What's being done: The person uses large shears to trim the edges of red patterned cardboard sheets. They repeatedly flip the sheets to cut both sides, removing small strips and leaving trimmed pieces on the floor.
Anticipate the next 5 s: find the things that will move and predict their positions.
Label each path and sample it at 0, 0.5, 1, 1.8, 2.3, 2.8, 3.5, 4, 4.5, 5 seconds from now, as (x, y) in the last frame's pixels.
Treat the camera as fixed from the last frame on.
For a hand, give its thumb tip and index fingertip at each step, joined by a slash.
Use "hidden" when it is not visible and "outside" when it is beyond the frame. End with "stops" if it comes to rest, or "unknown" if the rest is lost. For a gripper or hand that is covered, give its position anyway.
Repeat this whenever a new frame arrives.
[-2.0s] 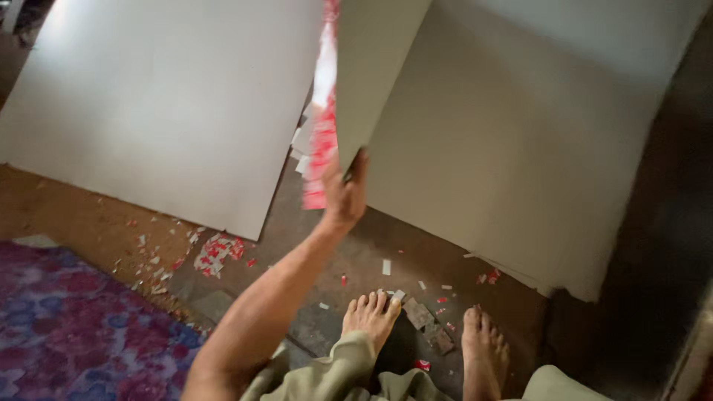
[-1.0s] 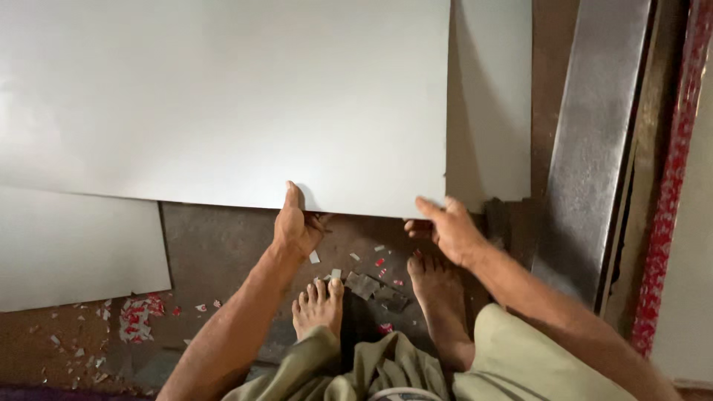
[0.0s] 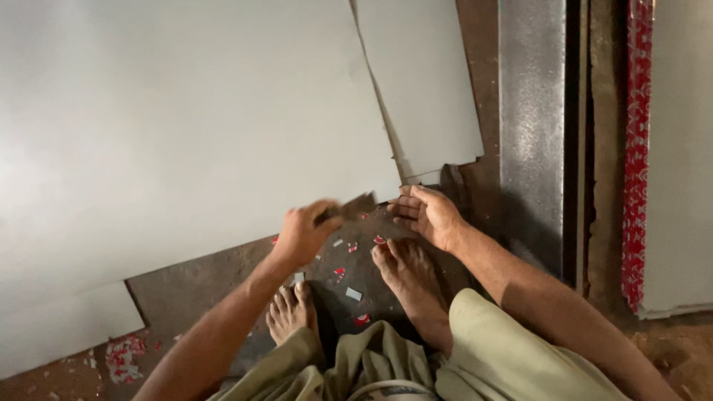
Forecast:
large white sheet with red patterned back: (189, 117) (215, 94) (219, 95) (190, 73) (196, 79) (195, 85) (184, 92) (191, 96) stops
small brown notched template: (348, 209) (365, 196) (371, 196) (381, 154) (383, 146) stops
large metal shears: (453, 189) (453, 189) (453, 189) (464, 229) (449, 233) (417, 192) (409, 194) stops
left hand: (340, 223)/(338, 207) (356, 207)/(359, 182) (361, 207)/(364, 187) (348, 156)/(352, 152) (352, 150)/(359, 140) (351, 150)/(358, 144) (345, 154)/(352, 147) (350, 157)/(348, 143) stops
right hand: (413, 182)/(397, 188) (398, 191)/(399, 184) (401, 188)/(401, 184) (461, 276)/(489, 255) (462, 282)/(463, 263) (426, 242)/(423, 233) (401, 229)/(402, 243) (408, 238)/(407, 210) stops

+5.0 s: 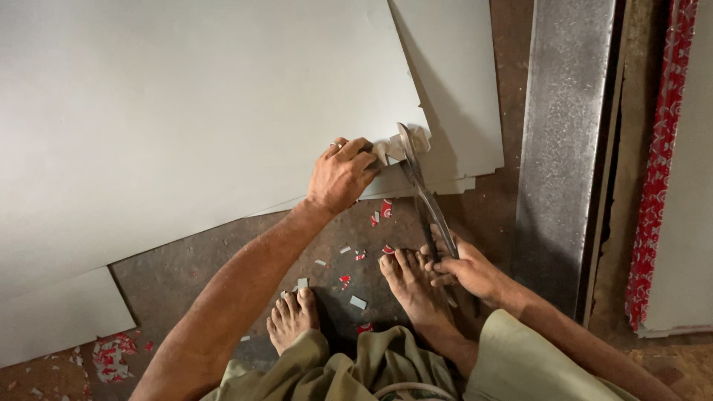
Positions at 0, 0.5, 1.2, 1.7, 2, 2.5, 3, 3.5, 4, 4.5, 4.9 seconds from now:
large white sheet with red patterned back: (206, 102) (210, 109) (210, 112) (208, 116) (210, 122) (200, 140) (194, 145) (194, 142) (200, 132) (203, 131) (196, 133)
small brown notched template: (396, 147) (392, 150) (390, 150) (388, 151) (388, 154) (373, 158) (361, 158) (326, 132) (290, 123) stops
large metal shears: (426, 200) (425, 201) (423, 201) (422, 206) (416, 207) (397, 205) (391, 207) (391, 206) (394, 198) (396, 200) (406, 204)
left hand: (376, 172)/(373, 158) (374, 173)/(369, 162) (369, 175)/(364, 164) (364, 168)/(363, 166) (365, 166)/(363, 165) (360, 170)/(358, 168) (356, 169)/(356, 166) (327, 146)/(319, 137) (320, 183)/(330, 166) (319, 184)/(327, 169) (311, 192)/(319, 180)
right hand: (435, 262)/(436, 227) (436, 264)/(435, 228) (438, 266)/(432, 228) (441, 271)/(427, 243) (432, 272)/(420, 249) (408, 274)/(404, 244) (398, 274)/(393, 249) (403, 275)/(396, 240) (404, 265)/(397, 222) (414, 271)/(406, 225) (423, 270)/(414, 230)

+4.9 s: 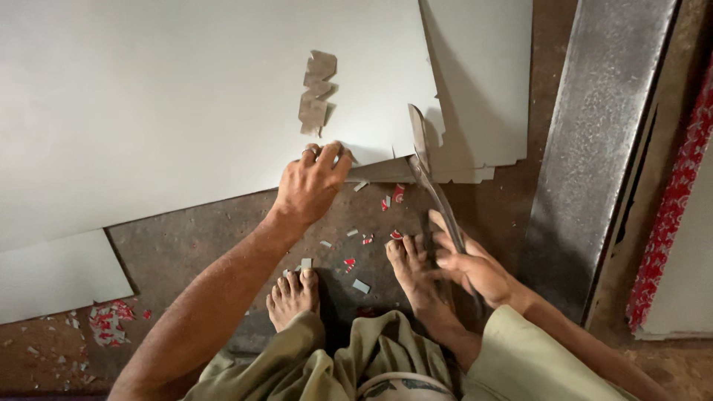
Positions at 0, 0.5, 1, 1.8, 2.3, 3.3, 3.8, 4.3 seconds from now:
large white sheet with red patterned back: (212, 91) (204, 106) (198, 148) (227, 134) (233, 114) (148, 64) (101, 107) (118, 89)
large metal shears: (432, 187) (426, 206) (434, 217) (445, 241) (471, 235) (467, 244) stops
left hand: (330, 167)/(340, 154) (317, 196)/(326, 184) (306, 243)/(313, 226) (336, 215)/(342, 205) (348, 216)/(355, 203) (254, 249)/(270, 250) (242, 278)/(262, 283) (237, 282)/(256, 292)
right hand: (444, 258)/(435, 215) (453, 268)/(441, 244) (474, 231)/(472, 211) (455, 284)/(464, 274) (483, 278)/(491, 276) (450, 130)/(449, 140) (387, 221)/(381, 197) (309, 17)/(329, 28)

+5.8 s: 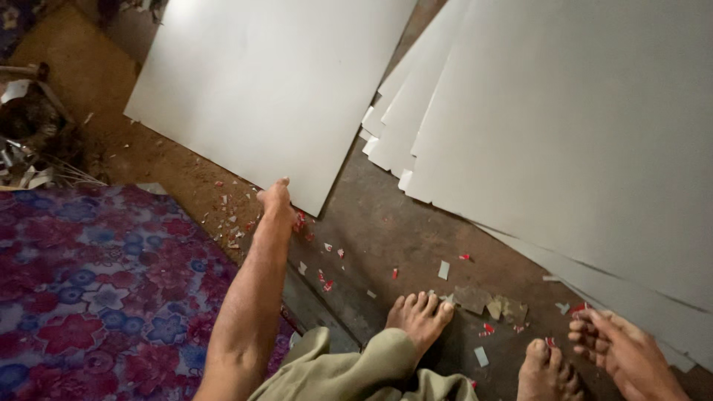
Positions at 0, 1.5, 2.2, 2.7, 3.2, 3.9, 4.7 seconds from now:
large white sheet: (278, 78) (332, 54) (485, 102) (480, 140) (500, 187) (519, 162) (525, 173)
small brown notched template: (488, 305) (488, 305) (488, 305) (488, 305) (488, 305) (575, 325) (649, 350)
left hand: (288, 173)/(275, 183) (311, 177)/(323, 176) (354, 192)/(365, 195) (432, 327)/(433, 311) (440, 293)/(431, 290) (584, 323)/(580, 318) (593, 322)/(593, 327)
right hand: (599, 313)/(582, 316) (441, 155)/(439, 166) (617, 284)/(609, 280) (612, 341)/(641, 319) (617, 354)/(635, 320) (660, 342)/(631, 331) (694, 375)/(687, 382)

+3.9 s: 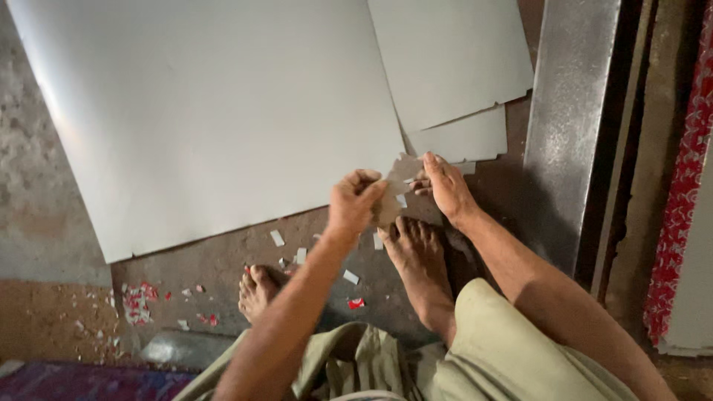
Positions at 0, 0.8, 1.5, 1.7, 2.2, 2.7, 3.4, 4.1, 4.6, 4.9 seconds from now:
large white sheet: (217, 106) (229, 111) (223, 117) (230, 116) (232, 115) (231, 120) (226, 129) (216, 114) (219, 97) (222, 74)
small brown notched template: (396, 187) (453, 163) (446, 179) (445, 179) (461, 156) (449, 168) (447, 163) (416, 168) (437, 176) (437, 176)
left hand: (380, 186)/(379, 183) (382, 180)/(390, 182) (382, 182)/(386, 180) (371, 175)/(382, 178) (374, 175)/(385, 176) (375, 176)/(386, 178) (378, 176)/(386, 177) (379, 176)/(383, 176) (377, 179)/(383, 182) (402, 148)/(409, 152)
right hand: (424, 158)/(412, 164) (468, 161)/(474, 168) (447, 155)/(444, 157) (459, 158)/(446, 156) (461, 153)/(466, 151) (438, 162)/(434, 154) (410, 169)/(410, 161) (408, 148)/(404, 149) (448, 263)/(468, 237) (417, 264)/(423, 237)

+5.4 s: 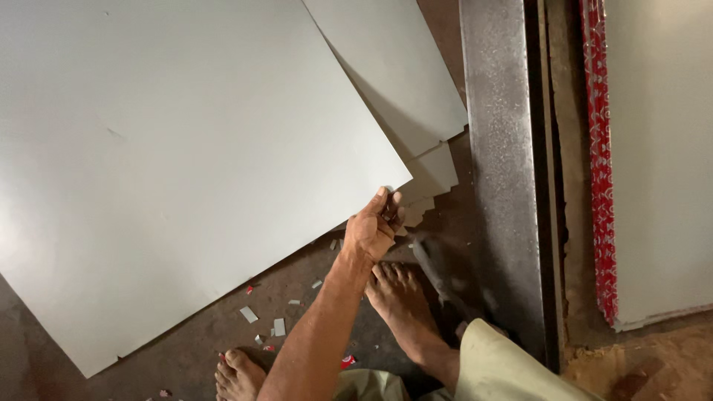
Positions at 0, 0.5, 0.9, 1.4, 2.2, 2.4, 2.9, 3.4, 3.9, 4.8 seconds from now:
large white sheet: (178, 150) (182, 150) (186, 145) (192, 152) (191, 156) (193, 156) (161, 169) (143, 245) (181, 270) (200, 275)
large metal shears: (446, 284) (468, 247) (432, 217) (423, 218) (416, 215) (417, 215) (438, 251) (412, 275) (370, 283) (369, 277)
left hand: (380, 191)/(388, 192) (380, 191)/(386, 190) (390, 177)/(402, 181) (389, 176)/(398, 176) (391, 177)/(400, 178) (391, 176)/(401, 178) (360, 206)/(366, 202) (299, 285)/(301, 293) (301, 288)/(304, 289) (325, 285)/(333, 288)
right hand: (382, 299)/(375, 277) (441, 285)/(441, 279) (425, 271)/(426, 264) (426, 282)/(421, 261) (419, 279)/(415, 265) (420, 281)/(416, 266) (460, 307)/(443, 282) (480, 271)/(461, 249) (435, 266)/(419, 248) (436, 251)/(430, 245)

